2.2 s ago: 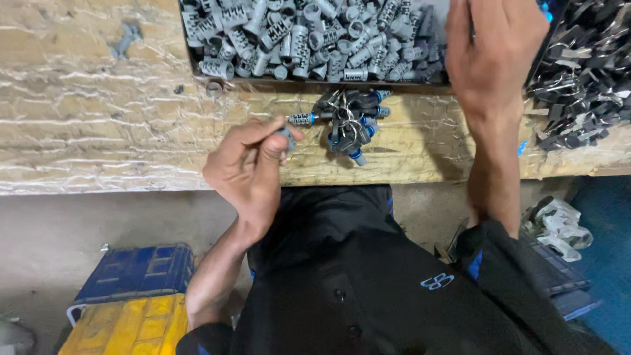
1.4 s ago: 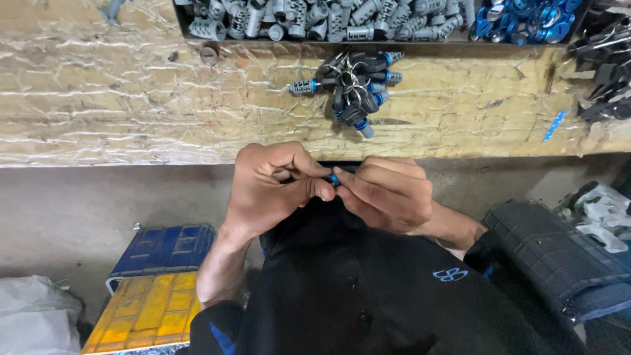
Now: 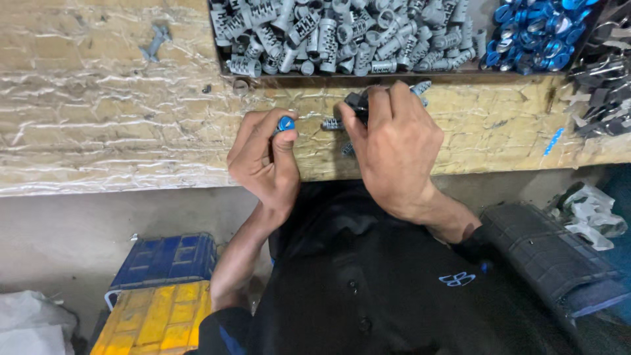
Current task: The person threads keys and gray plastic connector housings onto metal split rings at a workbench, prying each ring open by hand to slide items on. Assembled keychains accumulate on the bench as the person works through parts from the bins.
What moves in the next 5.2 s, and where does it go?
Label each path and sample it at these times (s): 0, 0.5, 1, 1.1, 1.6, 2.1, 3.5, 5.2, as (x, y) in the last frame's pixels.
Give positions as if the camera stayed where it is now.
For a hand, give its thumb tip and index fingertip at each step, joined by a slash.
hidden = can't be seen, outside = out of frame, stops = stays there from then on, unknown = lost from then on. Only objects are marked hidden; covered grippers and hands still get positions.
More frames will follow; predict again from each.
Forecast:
bunch of black-headed keys on rings: (361, 106) (411, 135) (390, 122) stops
gray slotted lock cylinder: (284, 127) (343, 136) (349, 152) (350, 147) (351, 137) (352, 127) stops
blue lock cap: (286, 123) (352, 135) (355, 151) (355, 147) (358, 141) (357, 131) stops
left hand: (293, 124)/(290, 112) (357, 143)/(359, 125) (352, 154)/(356, 142) (352, 157)/(358, 141) (351, 150)/(359, 131) (350, 147)/(353, 114) (306, 125)/(309, 122) (314, 104)/(314, 104)
right hand: (343, 112)/(372, 99) (458, 123)/(436, 137) (384, 146)/(393, 139) (384, 145)/(392, 137) (449, 84)/(438, 90) unknown

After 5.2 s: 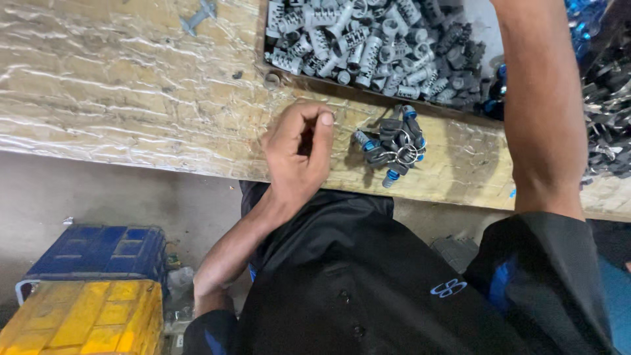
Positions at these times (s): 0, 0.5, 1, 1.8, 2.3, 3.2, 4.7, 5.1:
gray slotted lock cylinder: hidden hidden hidden hidden hidden hidden (395, 178) (390, 191)
small metal shutter with spring: hidden hidden (330, 120) (383, 168) (367, 147) hidden (395, 178) hidden
left hand: (327, 114)/(327, 114) (341, 121)/(339, 119) (324, 119)/(331, 124) (370, 164)/(378, 162) (361, 154)/(368, 154) (340, 125)/(342, 129) (390, 180)/(382, 180) (387, 189)/(381, 190)

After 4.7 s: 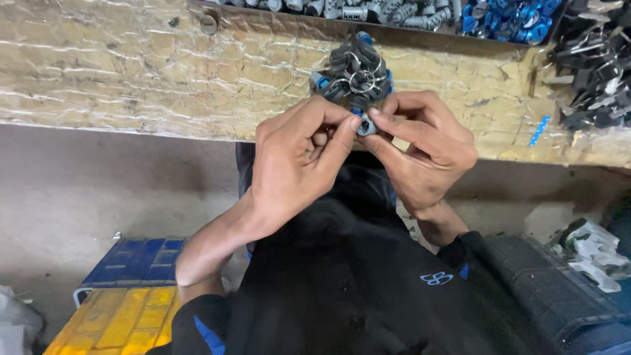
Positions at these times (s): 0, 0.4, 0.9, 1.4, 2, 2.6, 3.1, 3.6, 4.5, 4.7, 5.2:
bunch of black-headed keys on rings: (355, 73) (355, 73) (355, 73) (355, 73) (355, 73) (355, 73) (355, 73) (355, 73) (366, 97) (380, 98) (364, 98)
gray slotted lock cylinder: (366, 126) (362, 142) (319, 131) (302, 113) (305, 137) (305, 144) (347, 170) (325, 188) (279, 124) (294, 119) (323, 115)
blue lock cap: hidden hidden hidden hidden outside (400, 102) (357, 163) (330, 148) (282, 121) (297, 117) (328, 114)
left hand: (354, 123)/(344, 125) (356, 139)/(348, 138) (316, 128)/(313, 118) (298, 113)/(295, 102) (293, 139)/(303, 123) (295, 143)/(302, 127) (346, 171)/(343, 166) (332, 177)/(335, 163) (285, 118)/(284, 109) (302, 117)/(306, 108) (334, 121)/(336, 105)
right hand: (361, 130)/(376, 111) (359, 145)/(372, 130) (366, 119)/(382, 104) outside outside (401, 97)/(413, 87) (361, 164)/(367, 158) (324, 190)/(338, 167) (360, 124)/(362, 97) (403, 104)/(402, 94) (372, 106)/(378, 96)

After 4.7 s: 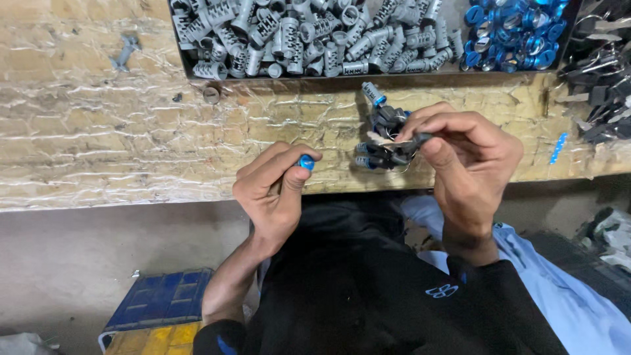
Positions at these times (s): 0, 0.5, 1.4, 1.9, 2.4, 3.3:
bunch of black-headed keys on rings: (391, 138) (375, 142) (368, 142) (375, 122) (361, 126) (365, 120)
gray slotted lock cylinder: (304, 164) (333, 158) (327, 136) (325, 125) hidden hidden
blue lock cap: (307, 162) (339, 157) (348, 134) hidden hidden hidden
left hand: (312, 162)/(315, 150) (345, 163)/(345, 148) (346, 145)/(351, 129) (344, 120)/(344, 112) (351, 120)/(355, 107) (353, 104)/(347, 125)
right hand: (416, 144)/(414, 132) (383, 146)/(389, 137) (374, 117)/(371, 100) outside (365, 122)/(367, 99) (372, 103)/(373, 111)

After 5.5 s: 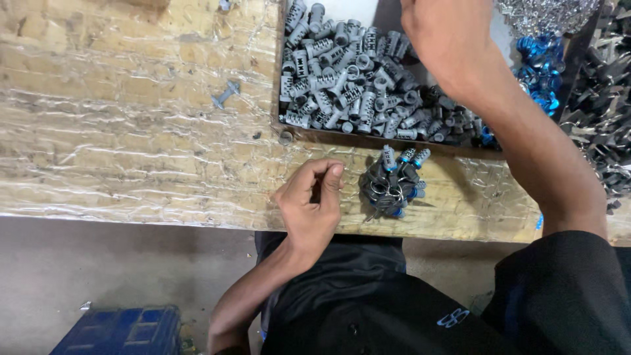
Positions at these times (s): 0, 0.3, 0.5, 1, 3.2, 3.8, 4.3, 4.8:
small metal shutter with spring: hidden hidden (353, 181) (400, 206) hidden (386, 192) (388, 198) (381, 195)
left hand: (339, 166)/(337, 164) (329, 169)/(333, 171) (348, 179)/(352, 184) (392, 203)/(393, 204) (345, 167)/(344, 168) (372, 189)/(381, 190) (374, 197)/(381, 193) (368, 194)/(375, 191)
right hand: (419, 4)/(417, 11) (415, 4)/(415, 9) (425, 143)/(420, 141) (413, 202)/(402, 200) unknown

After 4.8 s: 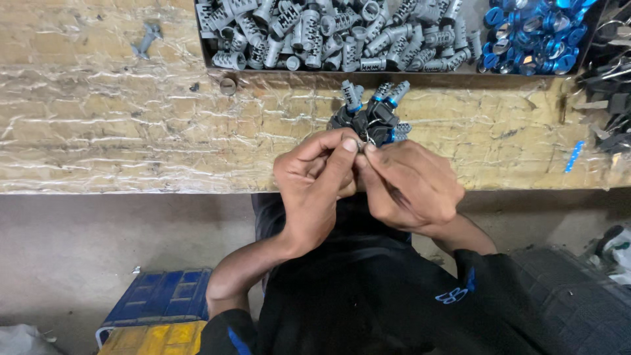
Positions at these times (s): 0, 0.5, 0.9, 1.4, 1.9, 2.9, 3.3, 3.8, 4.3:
gray slotted lock cylinder: hidden hidden hidden (431, 127) (404, 149) (371, 180) (301, 144) (299, 143) (301, 138)
small metal shutter with spring: (362, 146) (352, 132) (339, 135) hidden hidden hidden hidden hidden hidden
left hand: (350, 146)/(358, 142) (348, 134)/(355, 128) (330, 135)/(334, 133) (347, 141)/(356, 147) (380, 147)/(383, 158) (380, 182)/(365, 166) (301, 144)/(293, 134) (297, 141)/(290, 132) (303, 139)/(295, 126)
right hand: (365, 149)/(374, 145) (361, 144)/(359, 123) outside (435, 115)/(447, 96) (395, 158)/(408, 136) (359, 179)/(380, 164) outside/(569, 22) outside/(614, 3) unknown

